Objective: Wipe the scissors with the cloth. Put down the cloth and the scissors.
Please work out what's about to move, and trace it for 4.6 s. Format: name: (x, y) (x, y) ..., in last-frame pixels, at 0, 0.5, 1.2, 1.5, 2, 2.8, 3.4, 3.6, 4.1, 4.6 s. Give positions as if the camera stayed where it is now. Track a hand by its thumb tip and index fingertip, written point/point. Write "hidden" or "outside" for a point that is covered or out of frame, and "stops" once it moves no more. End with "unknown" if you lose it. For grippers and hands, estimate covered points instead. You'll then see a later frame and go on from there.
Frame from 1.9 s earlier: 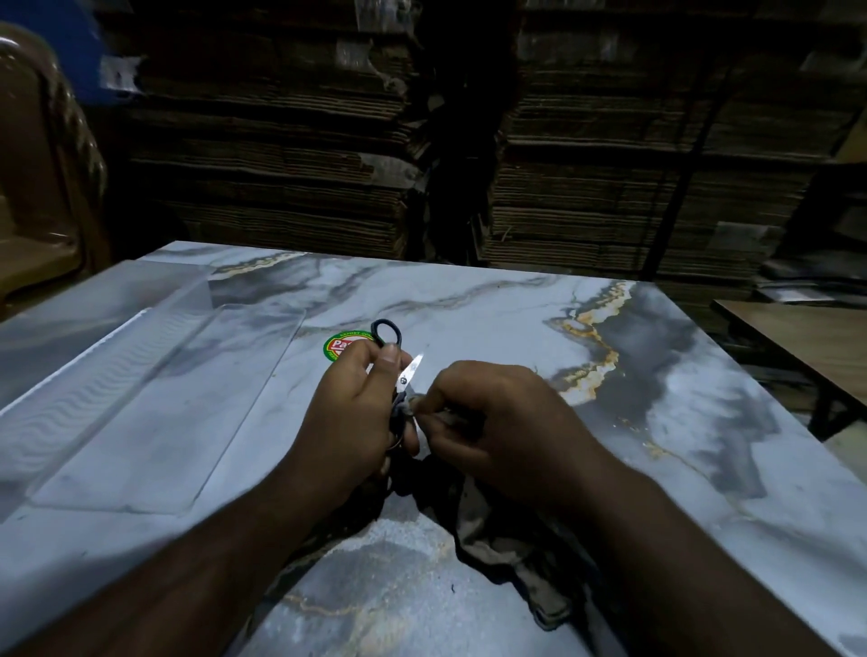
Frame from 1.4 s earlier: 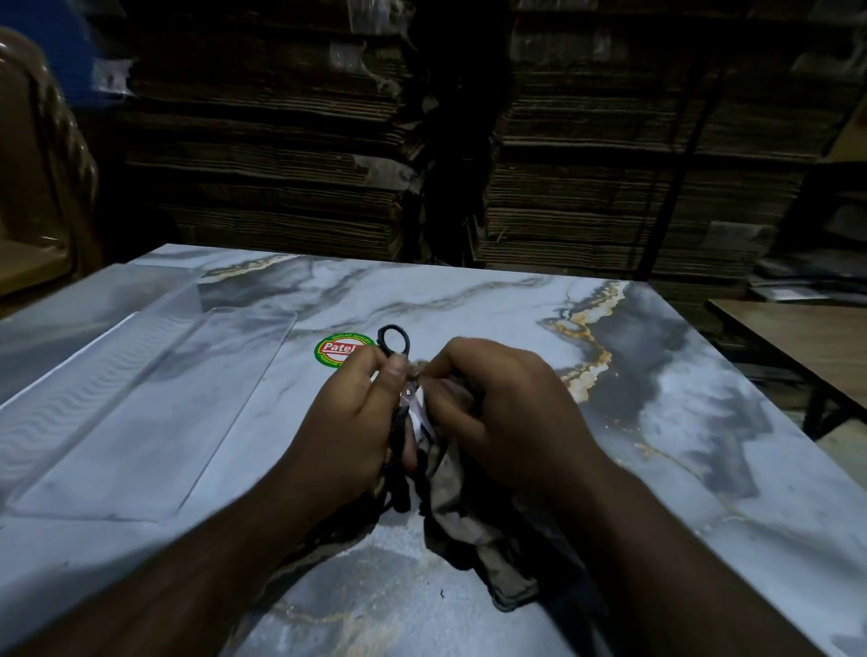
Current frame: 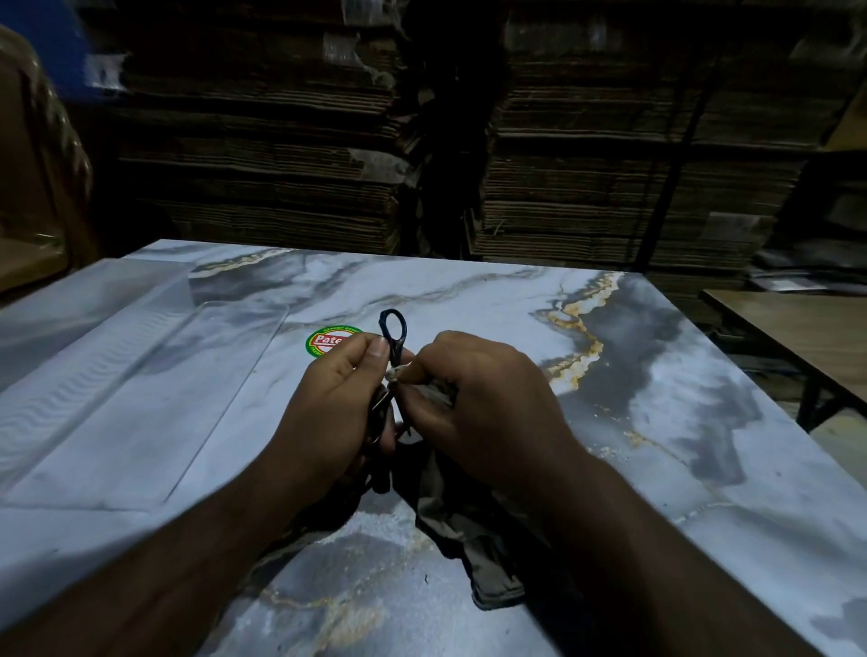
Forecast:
small black-handled scissors: (390, 381) (386, 370) (374, 372) (375, 370) (394, 377) (367, 362) (343, 362) (334, 343) (337, 356) (258, 333)
crumpled grey-green cloth: (458, 508) (451, 513) (456, 508) (460, 514) (443, 479) (478, 443) (513, 383) (501, 391) (529, 386) (529, 386)
left hand: (377, 335)/(405, 371) (388, 336)/(416, 369) (364, 334)/(382, 366) (363, 334)/(379, 368) (390, 343)/(395, 387) (355, 322)/(368, 352) (348, 335)/(342, 339) (334, 316)/(333, 323) (313, 330)/(309, 328) (241, 344)/(268, 346)
right hand: (407, 390)/(410, 387) (394, 413)/(392, 404) (415, 409)/(432, 404) (412, 415)/(437, 408) (420, 375)/(429, 378) (483, 346)/(481, 338) (488, 421)/(498, 377) (460, 440)/(485, 340) (390, 385)/(378, 403) (285, 359)/(277, 378)

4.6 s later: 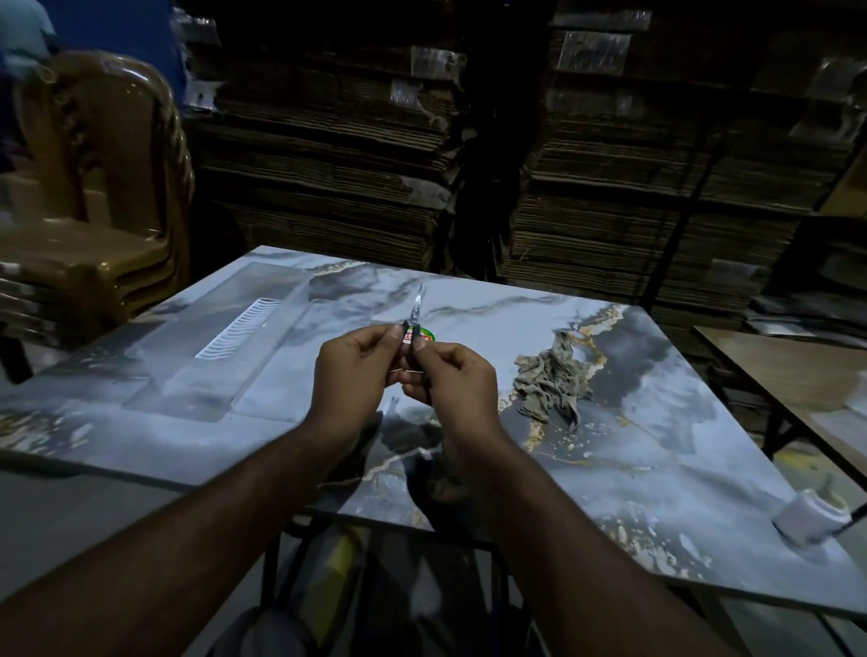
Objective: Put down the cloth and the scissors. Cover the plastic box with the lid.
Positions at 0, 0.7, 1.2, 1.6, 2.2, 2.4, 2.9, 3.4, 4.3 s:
small black-handled scissors: (412, 325) (250, 293) (252, 329) (247, 333) (242, 334) stops
clear rectangular plastic lid: (295, 358) (295, 358) (295, 358) (309, 362) (335, 258) (325, 207) (253, 295) (238, 323) (239, 328)
left hand: (396, 331)/(410, 333) (237, 288)/(239, 302) (243, 328)/(226, 333) (244, 309)/(236, 319) (308, 287)/(311, 260) (290, 254)/(289, 259) (207, 263)/(213, 270) (205, 282)/(196, 292) (206, 279)/(191, 301)
right hand: (419, 342)/(412, 353) (365, 365)/(360, 370) (363, 376)/(359, 382) (312, 413)/(328, 412) (376, 194)/(377, 207) (379, 185)/(400, 168) (270, 307)/(278, 290) (246, 292)/(273, 309) (174, 333)/(267, 290)

